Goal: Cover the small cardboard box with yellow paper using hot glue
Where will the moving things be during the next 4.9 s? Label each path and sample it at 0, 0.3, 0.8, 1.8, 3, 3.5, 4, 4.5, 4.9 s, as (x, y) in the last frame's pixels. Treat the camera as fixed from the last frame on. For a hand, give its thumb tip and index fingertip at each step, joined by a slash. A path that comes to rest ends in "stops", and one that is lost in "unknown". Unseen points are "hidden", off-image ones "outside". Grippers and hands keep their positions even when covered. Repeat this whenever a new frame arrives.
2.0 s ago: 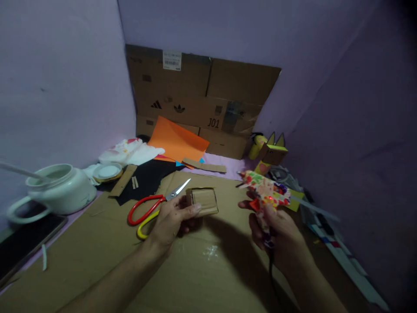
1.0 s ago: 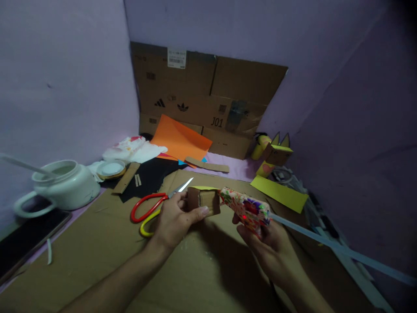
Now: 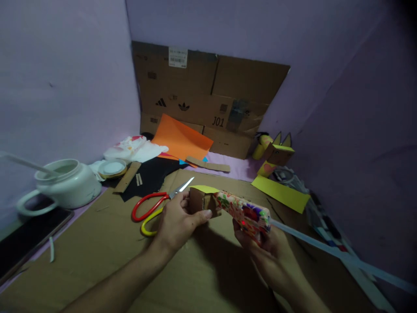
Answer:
small cardboard box with yellow paper: (204, 201) (203, 201) (203, 201) (206, 199) (223, 227) (218, 227) (217, 224) (223, 224) (222, 230)
floral hot glue gun: (244, 213) (241, 216) (241, 216) (250, 209) (244, 199) stops
left hand: (213, 211)/(200, 195) (218, 213)/(203, 196) (218, 215)/(204, 196) (210, 209)/(201, 192) (220, 242)/(222, 212) (220, 244)/(222, 218) (219, 239)/(219, 212) (220, 238)/(217, 211) (220, 235)/(216, 216)
right hand: (234, 231)/(233, 224) (233, 231)/(228, 225) (232, 233)/(231, 231) (242, 226)/(242, 226) (233, 211)/(230, 209) (227, 222)/(220, 220) (236, 219)/(226, 215) (239, 217)/(234, 220) (237, 227)/(231, 229)

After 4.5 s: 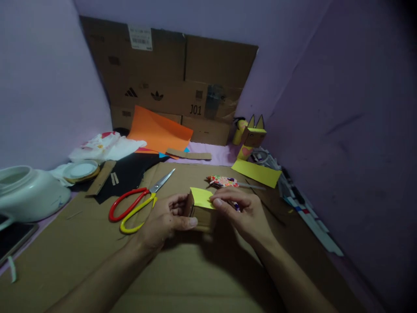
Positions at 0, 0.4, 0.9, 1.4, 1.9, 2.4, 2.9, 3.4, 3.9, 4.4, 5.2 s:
small cardboard box with yellow paper: (201, 209) (201, 214) (195, 216) (196, 222) (197, 222) (198, 212) (197, 216) (198, 217) (197, 211) (201, 206) (194, 214)
left hand: (198, 222)/(197, 198) (199, 220)/(197, 203) (196, 211)/(193, 198) (198, 215)/(195, 204) (199, 218)/(197, 206) (193, 206)/(192, 198) (195, 214)/(192, 202) (195, 219)/(194, 207) (191, 212)/(188, 200) (195, 212)/(192, 195) (191, 215)/(187, 191)
right hand: (214, 200)/(210, 203) (215, 210)/(209, 212) (210, 212)/(209, 212) (208, 213)/(212, 215) (207, 209)/(212, 213) (214, 204)/(211, 200) (212, 209)/(206, 209) (212, 212)/(205, 214) (220, 201)/(217, 194) (213, 208)/(210, 185) (220, 203)/(225, 184)

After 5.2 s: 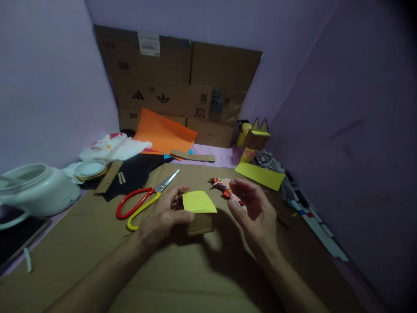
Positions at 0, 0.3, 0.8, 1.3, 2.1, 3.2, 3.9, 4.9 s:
small cardboard box with yellow paper: (199, 213) (202, 218) (200, 214) (202, 207) (201, 200) (195, 195) (189, 189) (188, 194)
floral hot glue gun: (226, 187) (226, 187) (226, 187) (226, 187) (226, 187) (226, 187) (245, 174) (223, 195)
left hand: (196, 214)/(191, 191) (202, 228)/(195, 193) (199, 221)/(193, 193) (194, 211)/(192, 188) (202, 211)/(208, 190) (189, 204)/(199, 187) (181, 196)/(187, 189) (192, 200)/(193, 189)
right hand: (224, 203)/(229, 185) (213, 211)/(208, 210) (226, 207)/(218, 194) (207, 225)/(204, 196) (209, 219)/(209, 192) (202, 225)/(206, 195) (232, 189)/(234, 189) (224, 210)/(221, 214)

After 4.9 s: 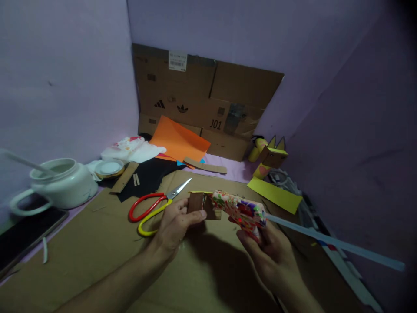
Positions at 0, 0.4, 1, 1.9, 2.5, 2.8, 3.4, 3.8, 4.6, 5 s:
small cardboard box with yellow paper: (203, 205) (203, 206) (203, 204) (205, 201) (205, 201) (207, 202) (226, 231) (229, 243) (224, 244) (225, 248)
floral hot glue gun: (241, 212) (241, 213) (242, 213) (249, 209) (254, 206) (249, 197) (232, 202) (237, 203) stops
left hand: (208, 212)/(207, 201) (208, 213)/(206, 200) (207, 211)/(207, 199) (205, 208)/(205, 196) (204, 207)/(205, 194) (198, 207)/(204, 200) (213, 233)/(227, 221) (218, 240)/(228, 228) (219, 244)/(223, 235) (220, 243)/(223, 243)
right hand: (240, 228)/(236, 231) (240, 230)/(237, 232) (241, 229)/(238, 234) (248, 225)/(245, 226) (249, 223)/(246, 217) (245, 209)/(243, 210) (247, 202)/(237, 205) (236, 221)/(233, 222) (234, 228)/(229, 230) (231, 230)/(227, 233)

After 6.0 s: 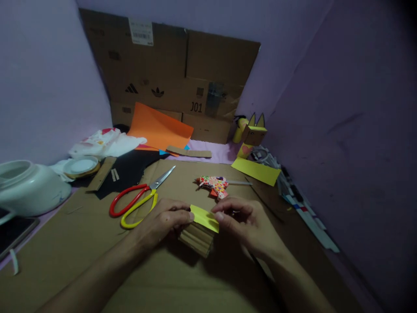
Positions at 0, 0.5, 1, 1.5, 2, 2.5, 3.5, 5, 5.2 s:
small cardboard box with yellow paper: (199, 230) (200, 229) (201, 211) (200, 214) (202, 214) (210, 212) (204, 201) (205, 206) (200, 212)
left hand: (197, 216)/(197, 224) (198, 217)/(198, 223) (196, 224)/(197, 192) (192, 229)/(198, 187) (201, 233)/(200, 190) (207, 223)/(206, 198) (194, 205)/(202, 197) (191, 201)/(203, 205) (193, 198)/(197, 199)
right hand: (215, 214)/(212, 216) (212, 225)/(208, 224) (215, 229)/(211, 193) (213, 235)/(206, 197) (214, 233)/(208, 198) (220, 219)/(211, 191) (234, 196)/(218, 182) (206, 225)/(216, 178) (204, 230)/(210, 182)

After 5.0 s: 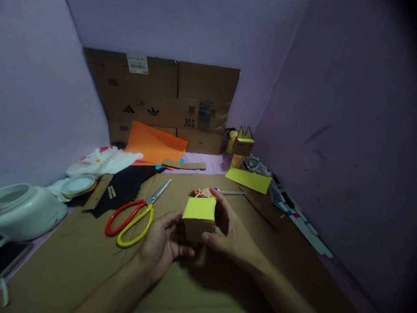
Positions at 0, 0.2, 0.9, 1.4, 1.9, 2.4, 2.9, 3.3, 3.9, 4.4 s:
small cardboard box with yellow paper: (199, 219) (195, 225) (200, 222) (201, 222) (200, 224) (192, 219) (201, 225) (172, 209) (171, 209) (176, 215)
floral hot glue gun: (207, 193) (207, 193) (207, 193) (207, 193) (207, 193) (207, 193) (207, 193) (213, 198) (219, 186) (222, 196)
left hand: (186, 215)/(197, 218) (187, 212)/(192, 212) (197, 226)/(185, 200) (199, 233)/(188, 198) (197, 227)/(190, 200) (184, 210)/(187, 199) (193, 217)/(193, 202) (172, 205)/(188, 202) (166, 205)/(186, 207) (170, 206)/(189, 212)
right hand: (199, 237)/(208, 191) (199, 243)/(204, 194) (199, 227)/(209, 193) (200, 229)/(210, 191) (203, 222)/(210, 191) (218, 206)/(205, 195) (213, 213)/(205, 206) (228, 193)/(220, 199) (216, 201)/(220, 197) (219, 215)/(219, 217)

